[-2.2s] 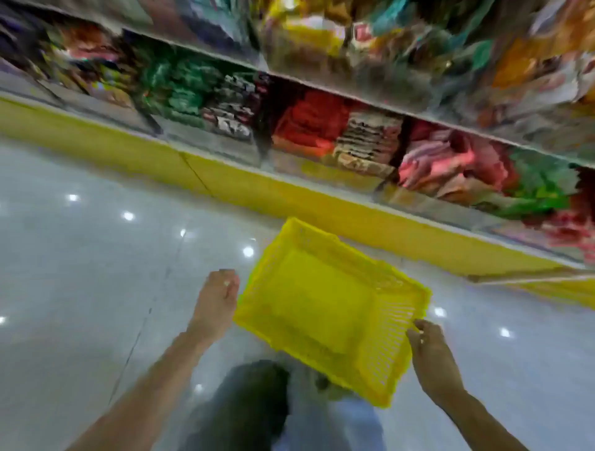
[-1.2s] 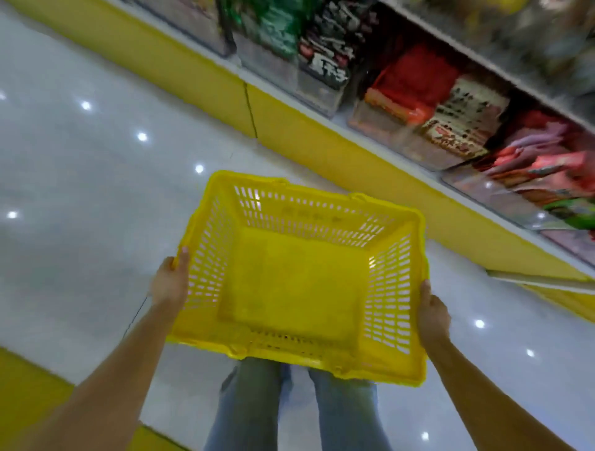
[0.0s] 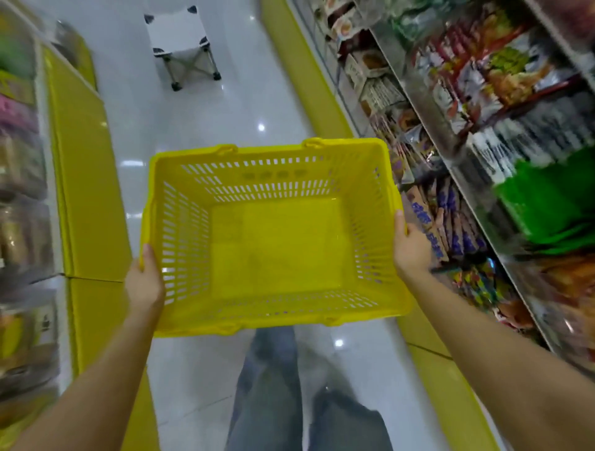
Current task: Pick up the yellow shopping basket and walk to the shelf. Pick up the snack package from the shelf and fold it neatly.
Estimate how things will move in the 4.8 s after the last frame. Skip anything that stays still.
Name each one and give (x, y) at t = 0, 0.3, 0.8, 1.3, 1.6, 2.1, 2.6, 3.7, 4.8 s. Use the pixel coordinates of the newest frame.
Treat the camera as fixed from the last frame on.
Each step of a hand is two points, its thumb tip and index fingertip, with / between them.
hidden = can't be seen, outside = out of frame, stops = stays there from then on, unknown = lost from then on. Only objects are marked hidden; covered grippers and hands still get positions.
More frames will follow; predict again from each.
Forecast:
yellow plastic shopping basket: (277, 238) (251, 160) (218, 63) (194, 6) outside outside outside outside (245, 34)
left hand: (142, 246)/(147, 257) (112, 146)/(121, 167) (96, 35)/(104, 60) outside outside outside outside outside outside
right hand: (400, 211)/(395, 233) (353, 104)/(352, 127) outside/(298, 8) outside outside outside outside outside (254, 24)/(255, 37)

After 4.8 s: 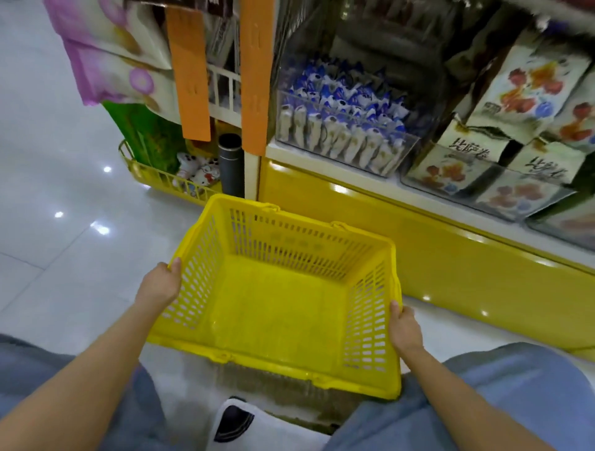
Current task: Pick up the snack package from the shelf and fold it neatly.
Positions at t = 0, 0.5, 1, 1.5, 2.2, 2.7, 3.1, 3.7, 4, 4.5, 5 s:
blue and white cookie packet: (285, 120) (285, 120) (293, 95) (302, 63) (300, 202) (316, 204) (306, 195) (306, 220) (312, 185) (311, 183) (312, 191)
left hand: (175, 259)/(165, 274) (270, 163)/(269, 148) (300, 120)/(305, 95) (295, 114)/(298, 93) (305, 188)/(306, 184) (321, 189)/(321, 195) (283, 170)/(291, 177) (307, 188)/(306, 198) (292, 173)/(309, 198) (301, 181)/(303, 171) (301, 186)/(302, 172)
right hand: (393, 302)/(396, 315) (378, 197)/(381, 180) (292, 84)/(291, 78) (315, 46)/(313, 49) (302, 185)/(303, 181) (322, 176)/(322, 181) (309, 215)/(312, 192) (307, 194)/(310, 196) (320, 183)/(321, 183) (317, 186)/(307, 185) (307, 196)/(314, 191)

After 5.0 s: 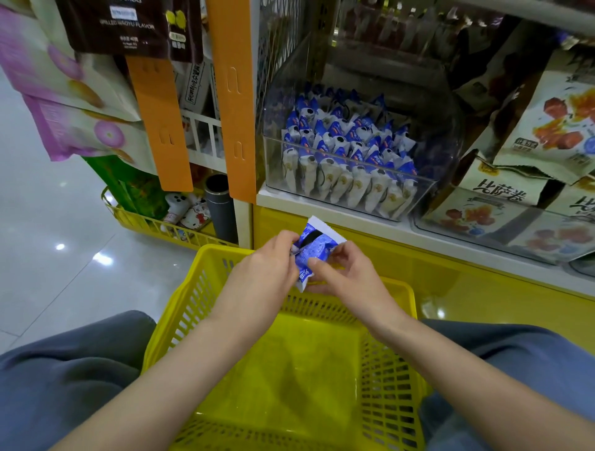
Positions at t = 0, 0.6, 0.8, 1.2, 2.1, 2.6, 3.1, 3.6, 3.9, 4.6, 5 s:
blue and white cookie packet: (312, 251) (302, 262) (293, 258) (286, 253) (257, 218) (246, 204) (258, 217) (309, 234) (328, 234) (289, 125) (279, 155)
blue and white cookie packet: (289, 165) (289, 165) (289, 165) (289, 165) (289, 165) (289, 160) (293, 191) (297, 275) (300, 263) (259, 198) (257, 203)
left hand: (298, 249)/(299, 230) (298, 244)/(285, 246) (283, 241)/(279, 247) (269, 245)/(290, 247) (259, 216)/(257, 206) (248, 201)/(244, 191) (254, 213)/(265, 214) (318, 260)/(323, 246) (323, 254)/(331, 240) (266, 184)/(262, 177) (266, 190)/(264, 182)
right hand: (307, 258)/(315, 251) (292, 275)/(306, 263) (289, 266)/(302, 257) (291, 244)/(284, 234) (308, 119)/(302, 112) (282, 144)/(289, 141) (309, 175)/(303, 167) (316, 254)/(317, 240) (327, 230)/(319, 229) (277, 128)/(300, 133) (281, 147)/(290, 147)

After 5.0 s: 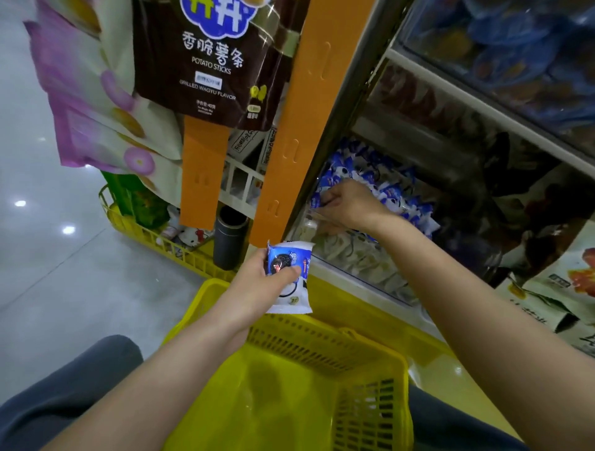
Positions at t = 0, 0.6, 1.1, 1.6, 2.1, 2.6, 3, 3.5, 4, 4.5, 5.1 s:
blue and white cookie packet: (288, 277) (322, 363) (325, 382) (329, 369) (323, 404) (316, 418) (329, 380) (327, 380) (326, 394) (317, 392) (324, 377)
left hand: (298, 263)/(295, 250) (336, 358)/(331, 341) (328, 341)/(320, 361) (330, 365)/(319, 353) (332, 378)/(328, 376) (328, 379)/(320, 387) (345, 414)/(331, 368) (328, 373)/(328, 362) (337, 381)/(328, 370) (326, 380)/(317, 366) (331, 349)/(330, 365)
right hand: (315, 210)/(322, 207) (330, 336)/(327, 338) (329, 358)/(332, 356) (349, 383)/(347, 373) (333, 382)/(330, 376) (335, 390)/(335, 394) (342, 378)/(345, 381) (330, 389)/(338, 365) (340, 384)/(333, 370) (334, 388)/(328, 378) (353, 368)/(330, 374)

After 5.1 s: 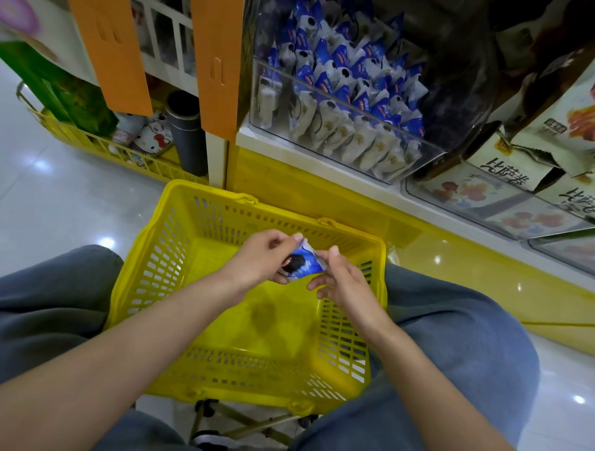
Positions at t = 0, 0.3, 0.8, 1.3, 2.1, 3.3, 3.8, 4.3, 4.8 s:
blue and white cookie packet: (300, 261) (307, 264) (297, 268) (305, 199) (271, 147) (313, 181) (308, 62) (308, 101) (295, 106)
blue and white cookie packet: (302, 108) (302, 108) (302, 108) (302, 108) (298, 89) (288, 199) (257, 179) (258, 171) (270, 183)
left hand: (303, 233)/(304, 247) (301, 231)/(309, 246) (303, 229)/(297, 241) (298, 190)/(299, 186) (261, 140)/(256, 132) (312, 190)/(300, 173) (255, 164)/(255, 155) (255, 155)/(251, 147) (266, 168)/(264, 159)
right hand: (326, 247)/(304, 256) (322, 245)/(316, 259) (308, 247)/(313, 259) (314, 200)/(309, 192) (313, 58)/(303, 62) (305, 171)/(301, 166) (314, 56)/(320, 47) (304, 82)/(316, 87) (317, 43)/(311, 32)

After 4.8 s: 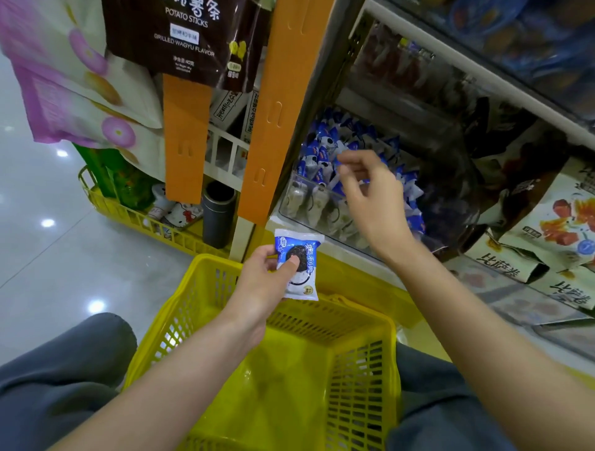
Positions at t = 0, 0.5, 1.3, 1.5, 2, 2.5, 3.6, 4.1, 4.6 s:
blue and white cookie packet: (297, 265) (307, 307) (308, 306) (305, 284) (301, 316) (294, 326) (306, 280) (306, 290) (309, 299)
left hand: (295, 252)/(293, 245) (316, 309)/(312, 288) (322, 299)/(309, 292) (307, 291)/(293, 275) (304, 297)/(307, 291) (303, 295)/(299, 314) (299, 281)/(298, 271) (299, 293)/(314, 277) (305, 300)/(315, 288)
right hand: (342, 165)/(337, 157) (319, 296)/(316, 292) (328, 285)/(330, 292) (331, 285)/(329, 285) (311, 306)/(315, 297) (306, 304)/(312, 311) (320, 289)/(304, 293) (313, 295)/(312, 283) (308, 302)/(311, 290)

